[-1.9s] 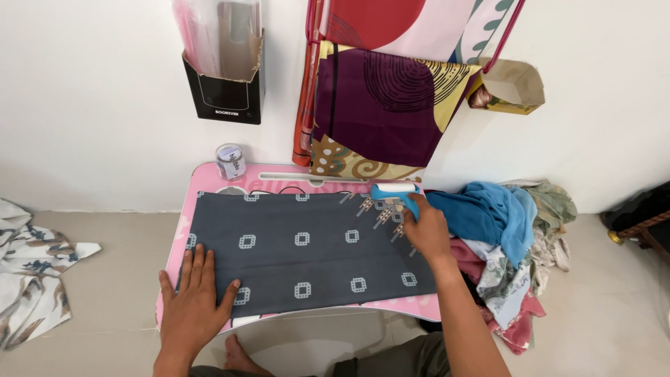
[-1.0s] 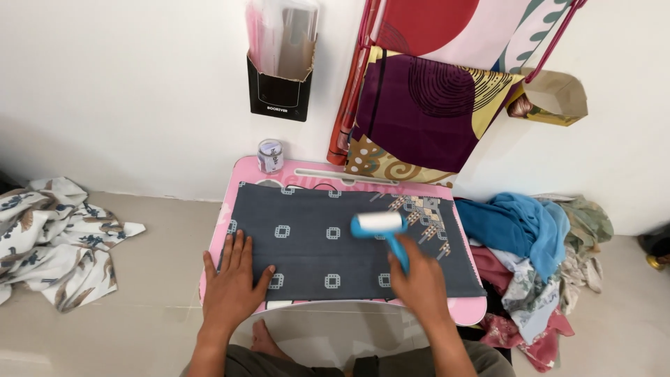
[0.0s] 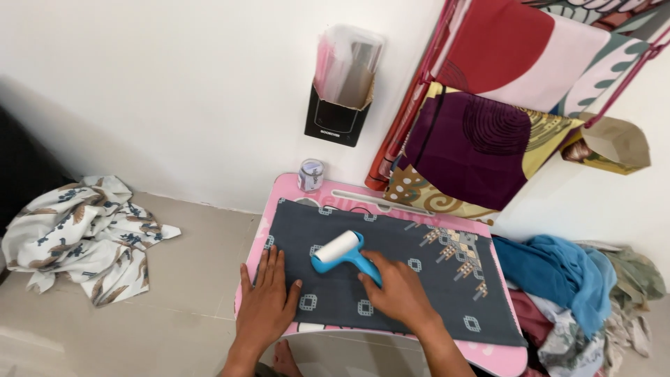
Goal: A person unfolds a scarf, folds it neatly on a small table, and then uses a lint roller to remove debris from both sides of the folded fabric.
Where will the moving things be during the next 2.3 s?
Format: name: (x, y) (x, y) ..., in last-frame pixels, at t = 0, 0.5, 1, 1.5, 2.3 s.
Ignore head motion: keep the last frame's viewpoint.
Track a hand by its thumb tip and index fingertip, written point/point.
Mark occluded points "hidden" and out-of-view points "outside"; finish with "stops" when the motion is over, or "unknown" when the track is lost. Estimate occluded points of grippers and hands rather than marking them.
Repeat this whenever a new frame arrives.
blue lint roller: (348, 254) (308, 210) (364, 264) (320, 248) (363, 294)
left hand: (297, 284)/(278, 256) (297, 284)/(277, 256) (282, 275)/(263, 245) (287, 276)/(262, 250) (238, 284)/(235, 252)
right hand: (365, 278)/(364, 256) (325, 230)/(325, 209) (391, 277)/(378, 254) (350, 257)/(336, 239) (393, 299)/(376, 279)

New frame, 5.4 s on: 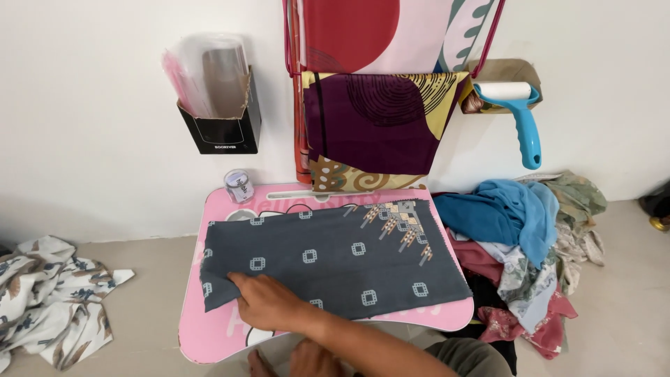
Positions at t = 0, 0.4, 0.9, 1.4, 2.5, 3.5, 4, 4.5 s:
dark gray patterned scarf: (333, 260) (358, 257) (382, 254) (378, 255) (375, 252) (385, 255) stops
left hand: (360, 361)/(351, 327) (381, 281)/(352, 259) (378, 288)/(351, 264) (373, 286)/(350, 259) (379, 288)/(362, 261) (388, 293)/(377, 268) (389, 298)/(382, 273) (386, 319)/(360, 303)
right hand: (247, 299)/(233, 278) (278, 268)/(264, 249) (419, 276)/(414, 267) (389, 262)/(399, 220) (394, 218)/(392, 199) (414, 253)/(413, 223) (430, 263)/(427, 232) (431, 278)/(428, 238)

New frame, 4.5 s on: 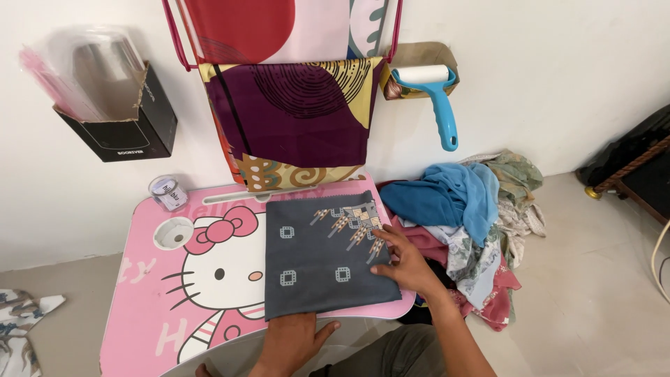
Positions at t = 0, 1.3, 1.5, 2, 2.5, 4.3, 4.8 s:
dark gray patterned scarf: (327, 254) (328, 256) (326, 257) (327, 293) (333, 306) (283, 254) (288, 249)
left hand: (334, 321)/(309, 306) (271, 369)/(274, 365) (243, 366)/(247, 348) (278, 345)/(288, 303) (237, 303)/(246, 290) (285, 309)/(250, 276) unknown
right hand: (377, 274)/(373, 234) (264, 352)/(270, 278) (276, 327)/(267, 280) (317, 376)/(282, 342) (403, 250)/(386, 263) (330, 276)/(344, 241) (393, 253)/(397, 234)

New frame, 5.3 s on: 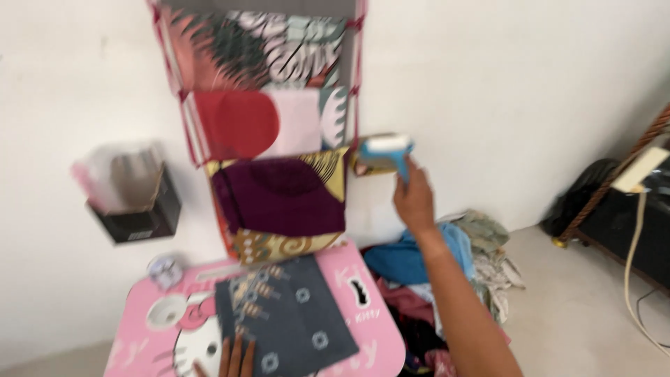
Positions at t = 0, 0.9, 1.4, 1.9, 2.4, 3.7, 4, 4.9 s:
blue lint roller: (392, 155) (297, 266) (299, 323) (270, 314) (232, 285) (276, 338) (356, 335) (294, 265)
left hand: (253, 359)/(252, 340) outside/(282, 369) outside/(278, 373) outside/(273, 376) outside outside outside outside/(304, 355)
right hand: (399, 178)/(406, 155) (300, 277)/(297, 260) (302, 352)/(298, 325) (272, 338)/(269, 313) (232, 306)/(228, 289) (298, 339)/(279, 327) (382, 343)/(367, 325) (299, 274)/(296, 262)

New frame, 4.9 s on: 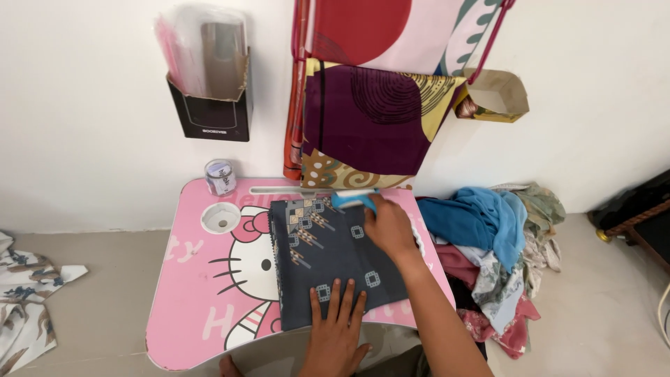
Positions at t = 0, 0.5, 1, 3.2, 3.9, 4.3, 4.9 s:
dark gray patterned scarf: (335, 260) (335, 260) (335, 260) (335, 260) (336, 282) (349, 283) (334, 240)
blue lint roller: (358, 200) (321, 213) (314, 262) (509, 113) stops
left hand: (372, 347)/(362, 294) (352, 333)/(359, 299) (338, 351)/(318, 306) (285, 327)/(288, 318) (295, 368)/(302, 352) (278, 262)/(274, 245) (320, 282)/(314, 241)
right hand: (371, 212)/(369, 199) (332, 232)/(331, 216) (322, 287)/(321, 265) (522, 141)/(566, 122) (408, 329)/(398, 314) (440, 230)/(439, 217) (370, 256)/(364, 233)

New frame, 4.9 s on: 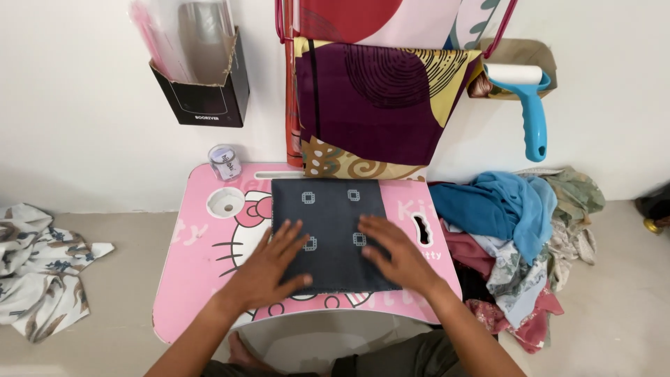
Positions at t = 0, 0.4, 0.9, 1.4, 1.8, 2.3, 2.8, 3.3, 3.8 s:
dark gray patterned scarf: (330, 235) (328, 258) (331, 281) (329, 262) (328, 251) (329, 255) (331, 260) stops
left hand: (310, 278)/(307, 235) (276, 319)/(295, 288) (268, 343)/(281, 330) (272, 284)/(269, 277) (280, 231)/(279, 231) (279, 250)/(273, 247) (279, 258)/(264, 238) (278, 259)/(255, 240) (307, 248)/(298, 228)
right hand: (364, 253)/(359, 228) (386, 321)/(371, 289) (397, 328)/(391, 323) (396, 271)/(397, 269) (375, 232)/(378, 235) (384, 243)/(386, 240) (389, 247)/(394, 240) (386, 247)/(395, 240) (360, 248)/(363, 225)

